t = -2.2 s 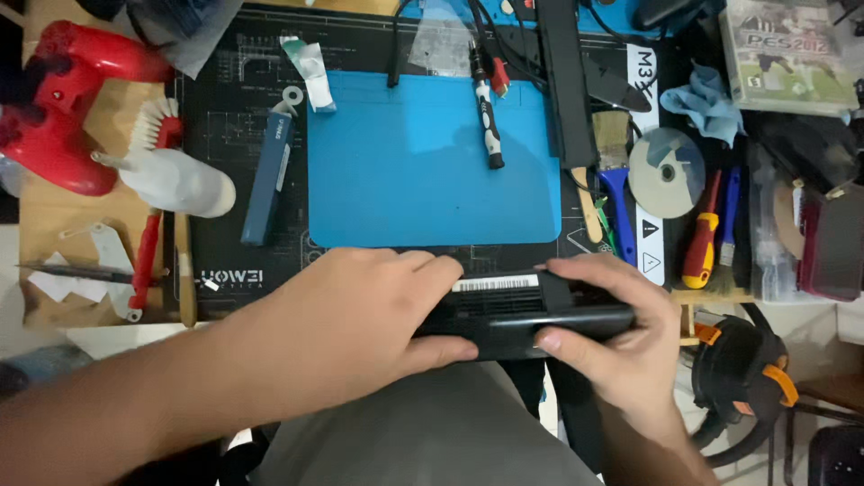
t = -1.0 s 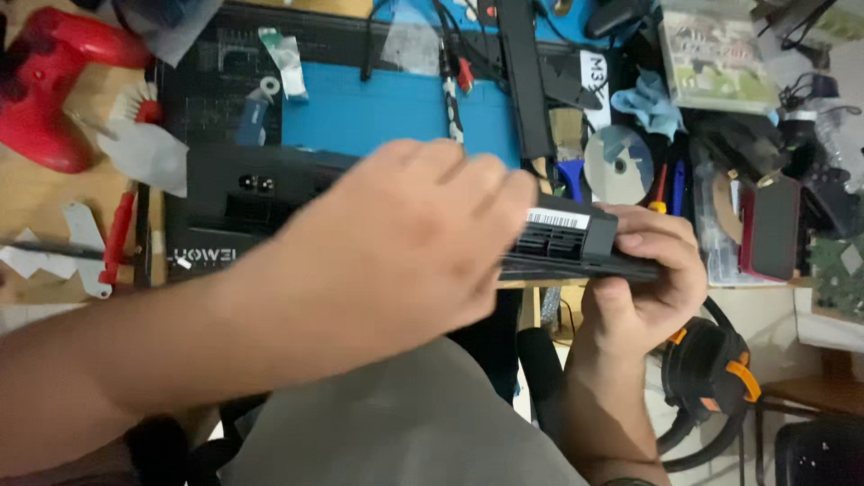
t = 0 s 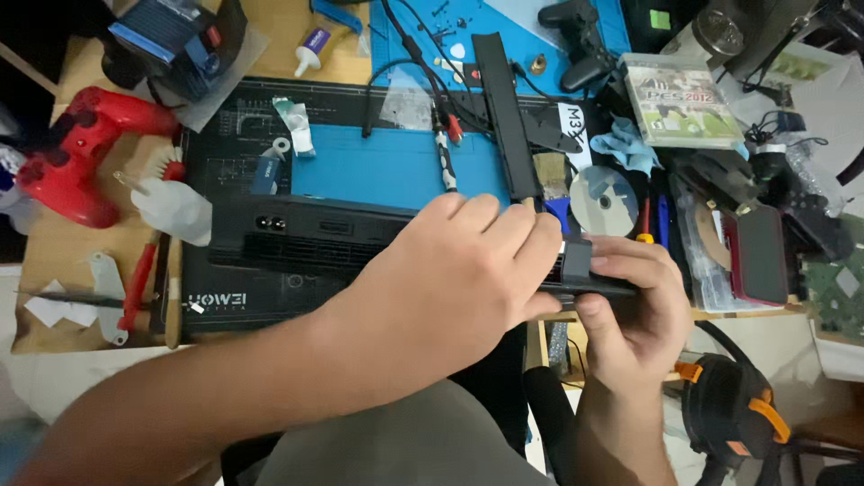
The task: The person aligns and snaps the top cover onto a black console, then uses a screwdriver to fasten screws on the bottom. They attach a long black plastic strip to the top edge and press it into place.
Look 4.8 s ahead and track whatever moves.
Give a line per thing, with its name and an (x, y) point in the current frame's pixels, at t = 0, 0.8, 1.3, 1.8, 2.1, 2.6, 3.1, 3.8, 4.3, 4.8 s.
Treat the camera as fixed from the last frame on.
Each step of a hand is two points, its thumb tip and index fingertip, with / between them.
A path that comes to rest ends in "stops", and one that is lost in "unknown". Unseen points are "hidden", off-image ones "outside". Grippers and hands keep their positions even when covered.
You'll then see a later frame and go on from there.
black PS3 console: (419, 250) (418, 264) (395, 261) (396, 270) (409, 256) (413, 257) (422, 243) (414, 241) (421, 248) (412, 255)
left hand: (556, 309)/(531, 237) (475, 312)/(442, 258) (387, 304)/(350, 221) (382, 299)/(353, 233) (310, 294)/(294, 198) (305, 281)/(291, 219) (267, 286)/(251, 195) (227, 285)/(250, 209) (255, 289)/(251, 199) (230, 290)/(241, 214)
right hand: (587, 299)/(595, 267) (505, 307)/(513, 246) (507, 302)/(510, 218) (407, 289)/(418, 233) (421, 280)/(427, 212) (320, 289)/(350, 233) (324, 268)/(332, 195) (267, 275)/(302, 245) (269, 277)/(274, 221) (271, 270)/(273, 224)

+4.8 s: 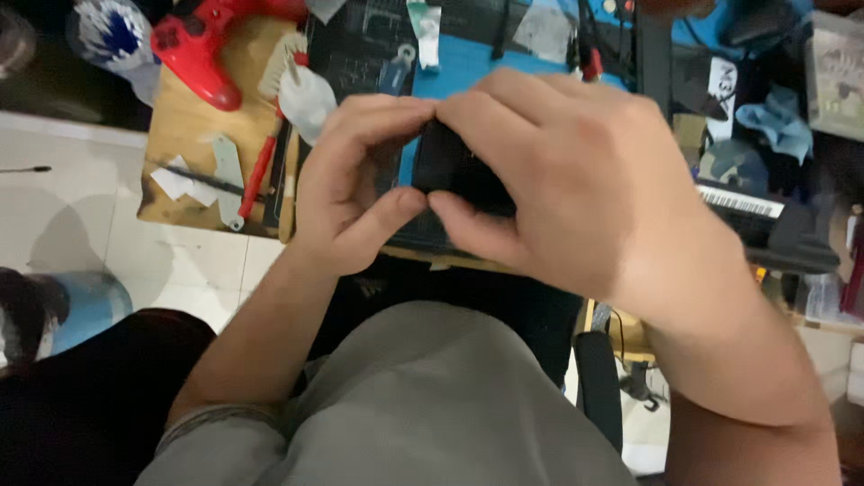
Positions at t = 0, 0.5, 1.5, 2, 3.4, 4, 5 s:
black PS3 console: (614, 196) (633, 174) (591, 133) (528, 185) (521, 196) stops
left hand: (409, 195)/(424, 115) (413, 174)/(431, 102) (439, 65)/(436, 64) (434, 124)/(414, 65) (436, 195)/(400, 122) (433, 193)/(397, 121) (429, 187)/(387, 127)
right hand: (443, 183)/(458, 133) (438, 172)/(457, 127) (762, 168)/(745, 117) (655, 178)/(654, 145) (602, 269)/(651, 221) (621, 255)/(648, 211) (692, 88)/(709, 76)

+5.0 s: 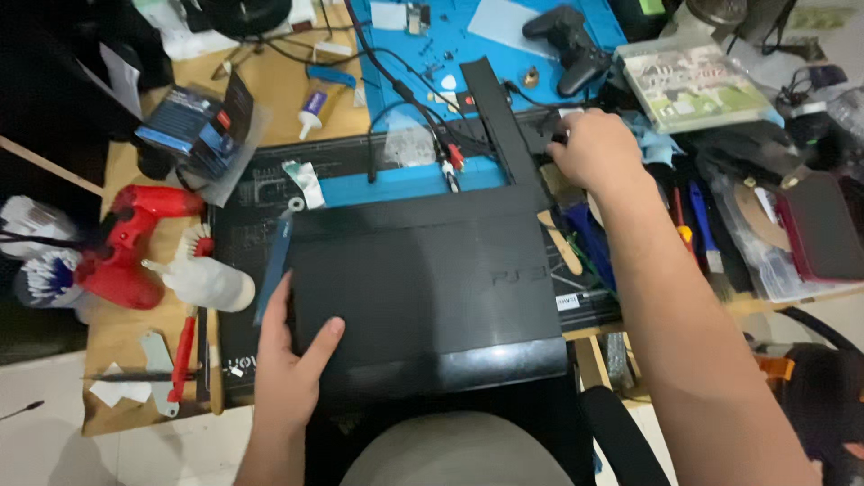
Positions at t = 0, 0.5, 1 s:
short black plastic side cover: (548, 132) (645, 134) (571, 271)
left hand: (330, 316)/(289, 275) (333, 320)/(289, 273) (527, 241)/(502, 189)
right hand: (549, 144)/(562, 129) (686, 148)/(696, 150) (584, 322)/(588, 289)

